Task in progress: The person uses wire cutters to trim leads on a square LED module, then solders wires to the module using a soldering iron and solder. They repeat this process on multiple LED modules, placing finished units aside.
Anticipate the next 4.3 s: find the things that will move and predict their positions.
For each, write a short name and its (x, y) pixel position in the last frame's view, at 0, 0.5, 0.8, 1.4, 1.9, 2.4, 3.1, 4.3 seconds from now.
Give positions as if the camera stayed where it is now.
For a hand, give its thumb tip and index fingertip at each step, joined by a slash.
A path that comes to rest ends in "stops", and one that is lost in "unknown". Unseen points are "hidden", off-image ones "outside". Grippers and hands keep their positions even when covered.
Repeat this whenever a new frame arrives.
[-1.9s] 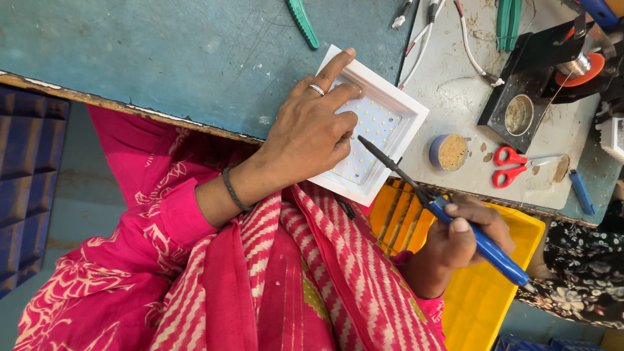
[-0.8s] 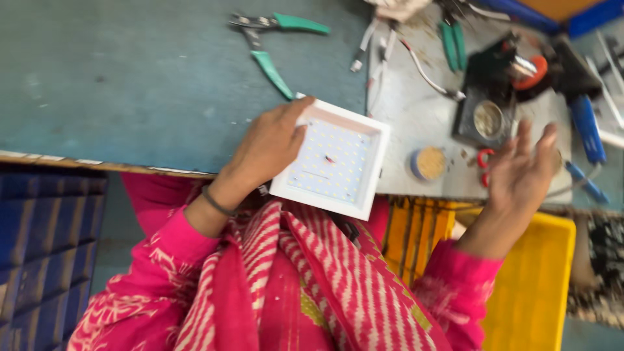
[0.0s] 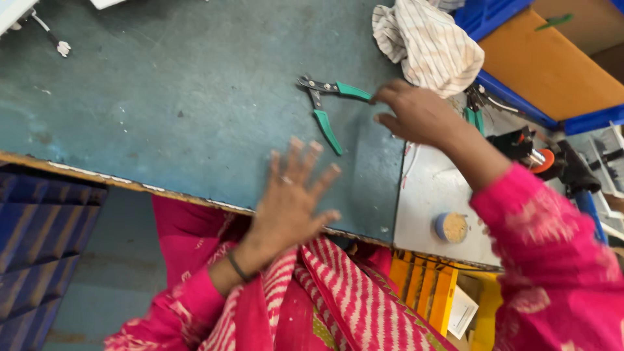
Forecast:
white square LED module: hidden hidden hidden outside (397, 42) (401, 149) (358, 219) (355, 220)
white square LED module: hidden hidden hidden outside (342, 41) (368, 127) stops
white square LED module: hidden hidden hidden hidden (335, 49) (377, 111) stops
green-handled wire cutters: (330, 103) (330, 103) (330, 103) (330, 103) (256, 81) (197, 97) stops
left hand: (339, 215)/(337, 164) (342, 243)/(356, 219) (348, 248)/(355, 233) (341, 239)/(358, 192) (293, 153)/(275, 106) (329, 189)/(326, 155) (328, 221)/(345, 210) (349, 218)/(343, 217)

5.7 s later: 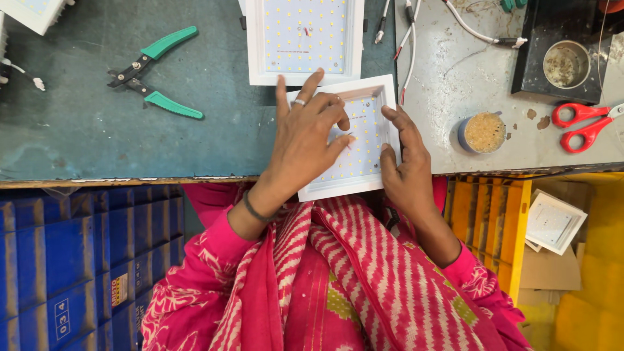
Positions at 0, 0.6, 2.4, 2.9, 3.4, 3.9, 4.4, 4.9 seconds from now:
white square LED module: (344, 138) (341, 133) (380, 124) (371, 137) (363, 136) (362, 134) (366, 135) (366, 138)
small blue flux tin: (482, 133) (482, 133) hidden (398, 146) (384, 146) (383, 148) (495, 118) (482, 125)
left hand: (349, 141)/(340, 132) (335, 140)/(344, 138) (377, 156)/(376, 151) (358, 147)/(356, 144) (353, 147)/(348, 145) (353, 144)/(348, 144) (354, 146)/(351, 144) (353, 147)/(344, 149)
right hand: (389, 148)/(388, 109) (387, 144)/(388, 106) (378, 109)/(423, 56) (395, 167)/(451, 104) (382, 168)/(429, 108) (382, 169)/(427, 109) (470, 137)/(585, 100) (492, 132)/(553, 115)

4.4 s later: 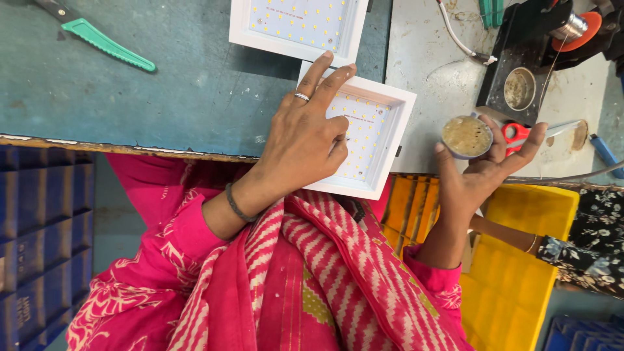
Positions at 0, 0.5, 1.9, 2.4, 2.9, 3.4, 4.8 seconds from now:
blue soldering iron: hidden hidden (449, 202) (444, 202) (440, 203) (442, 201) (534, 126)
small blue flux tin: (467, 137) (452, 138) stops
right hand: (438, 149)/(538, 136) (455, 147)/(508, 143) (480, 212)/(479, 205) (470, 211)/(471, 204) (464, 212)/(465, 205) (468, 211)/(469, 205) (543, 127)/(533, 129)

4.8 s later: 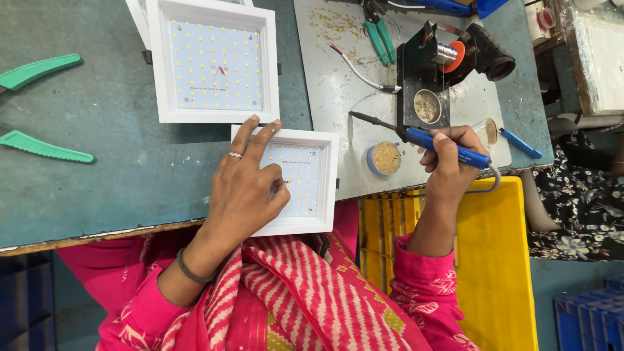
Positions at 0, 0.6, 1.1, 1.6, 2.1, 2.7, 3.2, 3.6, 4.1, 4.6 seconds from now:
blue soldering iron: (425, 139) (425, 140) (402, 197) (394, 195) (390, 195) (396, 197) (386, 194) (395, 194) (393, 196) (421, 183)
white square LED module: (286, 181) (286, 180) (289, 174) (288, 172) (287, 173) (287, 173) (287, 173) (286, 173) (287, 173) (272, 188)
white square LED module: (216, 64) (216, 64) (216, 64) (216, 64) (216, 64) (216, 64) (216, 64) (216, 64) (216, 64) (203, 103)
left hand: (278, 186)/(271, 186) (278, 185)/(272, 184) (277, 185)/(269, 186) (275, 184)/(272, 183) (275, 184)/(271, 185) (275, 184)/(270, 185) (273, 186)/(269, 185) (273, 186)/(268, 185) (273, 186)/(269, 185) (263, 157)/(262, 128)
right hand: (443, 135)/(437, 139) (447, 136)/(441, 139) (433, 198)/(426, 196) (425, 194)/(418, 194) (420, 195)/(414, 194) (425, 196)/(419, 195) (416, 195)/(410, 193) (427, 194)/(420, 193) (424, 195)/(418, 194) (463, 197)/(453, 191)

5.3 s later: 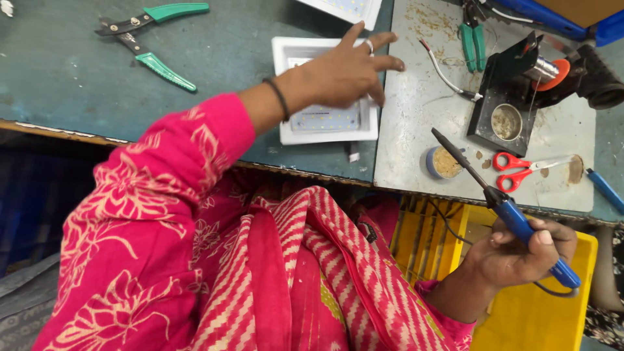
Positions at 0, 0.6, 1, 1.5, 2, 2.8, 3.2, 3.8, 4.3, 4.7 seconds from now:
blue soldering iron: (507, 210) (458, 196) (400, 151) (400, 152) (409, 152) (491, 165) (423, 137) (408, 134) stops
white square LED module: (326, 92) (337, 140) (337, 151) (342, 150) (339, 147) (342, 156) (341, 151) stops
small blue flux tin: (445, 162) (445, 162) (445, 162) (445, 162) (445, 162) (444, 171) (370, 170) (360, 166) stops
left hand: (362, 91)/(381, 96) (317, 134)/(332, 130) (328, 158)/(333, 151) (334, 155)/(326, 155) (334, 155)/(338, 152) (340, 162)/(335, 160) (334, 163)/(332, 160) (333, 161)/(330, 157) stops
right hand: (549, 238)/(539, 230) (495, 228)/(478, 205) (412, 199)/(410, 168) (411, 197)/(408, 169) (420, 199)/(419, 169) (424, 177)/(477, 166) (360, 191)/(405, 164) (353, 186)/(389, 159) stops

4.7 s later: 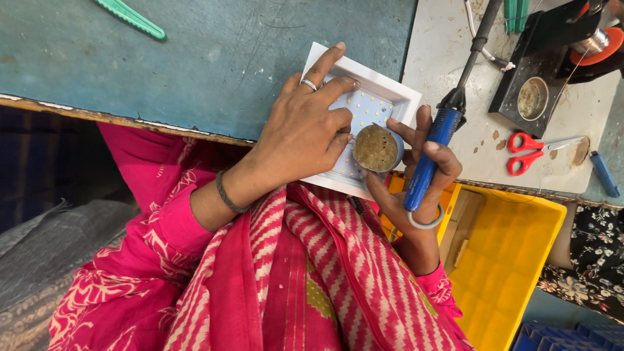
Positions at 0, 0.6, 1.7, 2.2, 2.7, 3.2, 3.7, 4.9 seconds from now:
blue soldering iron: (449, 115) (489, 130) (464, 195) (437, 198) (450, 201) (440, 198) (448, 198) (439, 187)
small blue flux tin: (377, 149) (407, 151) (460, 151) stops
right hand: (365, 171)/(425, 149) (392, 174)/(467, 163) (492, 223)/(502, 207) (464, 212)/(469, 204) (477, 215)/(484, 207) (467, 212)/(468, 205) (476, 213)/(486, 205) (468, 201)/(479, 194)

